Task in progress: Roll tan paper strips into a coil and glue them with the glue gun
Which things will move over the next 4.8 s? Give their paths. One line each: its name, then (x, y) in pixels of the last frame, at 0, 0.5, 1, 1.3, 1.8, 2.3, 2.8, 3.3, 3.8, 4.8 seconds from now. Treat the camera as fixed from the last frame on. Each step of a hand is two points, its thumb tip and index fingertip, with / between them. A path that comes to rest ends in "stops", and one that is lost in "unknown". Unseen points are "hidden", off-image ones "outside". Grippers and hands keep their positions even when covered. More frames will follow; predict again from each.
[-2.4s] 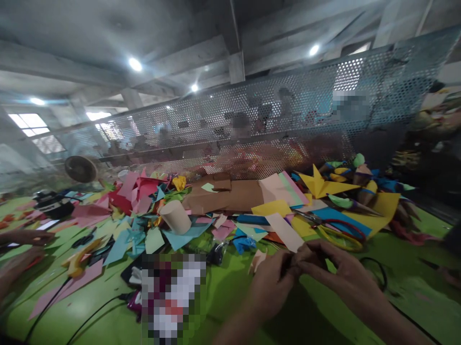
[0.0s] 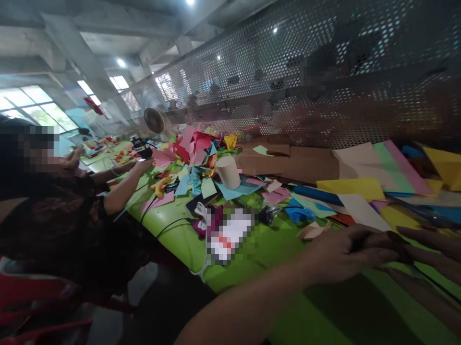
brown paper cone: (389, 245) (425, 242) outside outside outside outside hidden hidden hidden outside
left hand: (400, 258)/(393, 240) (399, 247)/(396, 237) (402, 250)/(394, 242) (414, 260)/(403, 262) (404, 263)/(394, 255) (401, 262)/(396, 261) (395, 268)/(387, 277) (389, 267)/(379, 281) (386, 269)/(382, 267) (379, 274)/(371, 243)

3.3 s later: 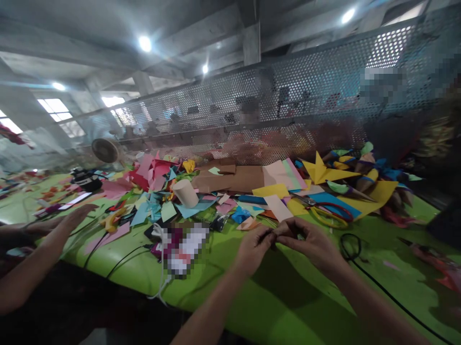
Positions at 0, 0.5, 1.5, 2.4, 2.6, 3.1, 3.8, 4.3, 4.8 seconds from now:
brown paper cone: (279, 231) (278, 230) (268, 233) (278, 252) stops
tan paper strips: (248, 224) (248, 224) (248, 224) (248, 224) (248, 224) (249, 223) (273, 220) (285, 225) (277, 228)
left hand: (275, 234)/(275, 245) (275, 236)/(277, 237) (275, 241)/(272, 224) (253, 260)/(256, 235) (246, 241)/(248, 226) (245, 226)/(243, 222) (266, 224)/(265, 223) (283, 222)/(276, 215) (280, 226)/(276, 221)
right hand: (277, 237)/(280, 232) (278, 235)/(280, 230) (273, 244)/(267, 236) (300, 219)/(295, 215) (301, 217)/(297, 213) (300, 216)/(297, 213) (282, 229)/(281, 210) (290, 224)/(290, 223) (289, 224)/(286, 220)

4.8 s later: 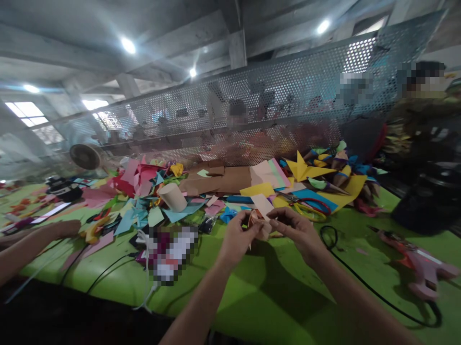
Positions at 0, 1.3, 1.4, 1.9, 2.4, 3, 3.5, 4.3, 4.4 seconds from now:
left hand: (263, 223)/(260, 219) (268, 221)/(265, 214) (267, 221)/(265, 214) (266, 219)/(261, 214) (266, 218)/(263, 212) (268, 222)/(267, 214) (267, 221)/(269, 216) (266, 221)/(265, 217) (263, 218)/(263, 215)
right hand: (270, 221)/(269, 217) (269, 221)/(272, 224) (269, 221)/(272, 225) (269, 223)/(268, 225) (266, 225)/(271, 228) (269, 223)/(272, 221) (269, 223)/(270, 222) (269, 223)/(271, 219) (269, 221)/(272, 211)

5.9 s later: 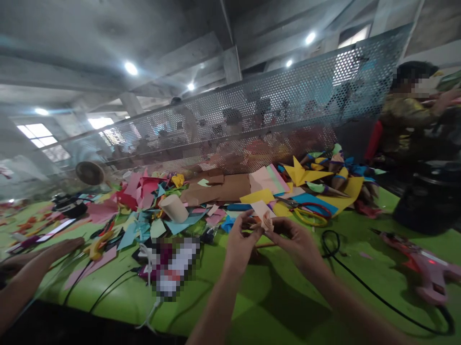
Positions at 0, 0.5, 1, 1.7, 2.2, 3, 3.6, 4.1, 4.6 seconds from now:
brown paper cone: (256, 257) (256, 257) (256, 257) (256, 257) (247, 247) (260, 235) (258, 235) (256, 233) (255, 237)
tan paper strips: (264, 223) (269, 223) (266, 224) (270, 222) (270, 222) (268, 225) (270, 227) (269, 229) (268, 233)
left hand: (263, 227)/(256, 217) (259, 227)/(267, 228) (266, 228)/(261, 229) (254, 247)/(253, 226) (249, 254)/(251, 242) (267, 239)/(266, 229) (268, 239)/(268, 228) (263, 234)/(266, 230) unknown
right hand: (265, 230)/(265, 226) (268, 228)/(269, 223) (265, 232)/(265, 226) (268, 226)/(268, 222) (267, 227)/(268, 222) (267, 227)/(269, 226) (266, 230)/(275, 234) (265, 232)/(274, 236) (268, 237)/(271, 239)

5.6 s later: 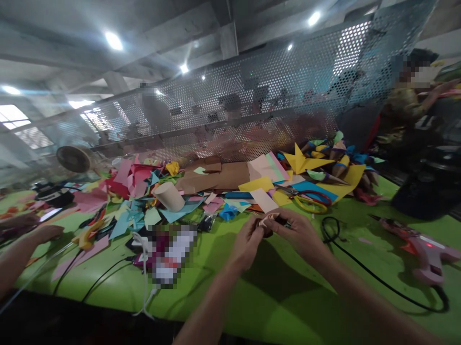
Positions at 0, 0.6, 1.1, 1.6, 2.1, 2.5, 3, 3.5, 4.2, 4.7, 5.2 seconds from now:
brown paper cone: (262, 228) (261, 228) (259, 228) (261, 227) (260, 228) (261, 229) (255, 230) (253, 229) (252, 229) (244, 226) (252, 232)
tan paper strips: (266, 221) (266, 219) (267, 223) (264, 220) (262, 222) (260, 223) (256, 225) (254, 223) (264, 221) (243, 222) (246, 222)
left hand: (264, 225)/(270, 223) (268, 225)/(270, 222) (270, 230)/(266, 223) (268, 225)/(269, 219) (254, 216)/(264, 227) (258, 217)/(262, 230) (252, 218)/(257, 229) (248, 217)/(255, 228) (249, 215)/(257, 225) (245, 216)/(245, 220) (249, 216)/(252, 218)
right hand: (266, 220)/(266, 226) (266, 220)/(266, 220) (274, 222)/(270, 221) (269, 221)/(266, 220) (263, 227)/(260, 225) (262, 228)/(256, 225) (263, 229)/(258, 216) (264, 228)/(260, 216) (272, 216)/(272, 214) (264, 235)/(259, 224) (263, 243)/(247, 233)

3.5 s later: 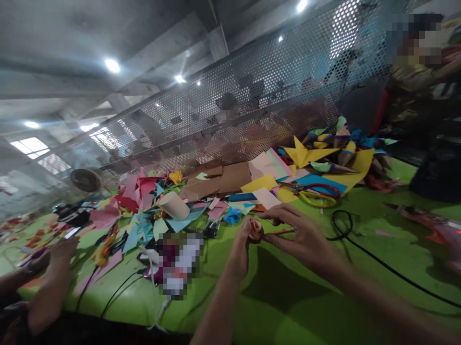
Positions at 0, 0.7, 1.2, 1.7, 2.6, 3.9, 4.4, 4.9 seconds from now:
tan paper strips: (256, 226) (265, 223) (245, 226) (248, 225) (253, 224) (251, 227) (254, 224) (261, 226)
pink glue gun: (442, 230) (442, 230) (442, 230) (442, 230) (442, 230) (439, 240) (416, 224) (290, 245)
left hand: (249, 220)/(258, 231) (249, 218)/(260, 227) (247, 220)/(247, 224) (250, 219)/(254, 221) (264, 237)/(262, 221) (262, 234)/(256, 222) (261, 236)/(257, 223) (266, 238)/(264, 230)
right hand: (265, 232)/(259, 219) (273, 218)/(273, 215) (268, 237)/(262, 227) (268, 246)/(250, 238) (264, 238)/(251, 229) (427, 240)/outside (404, 232)/(406, 237) (295, 241)/(304, 242)

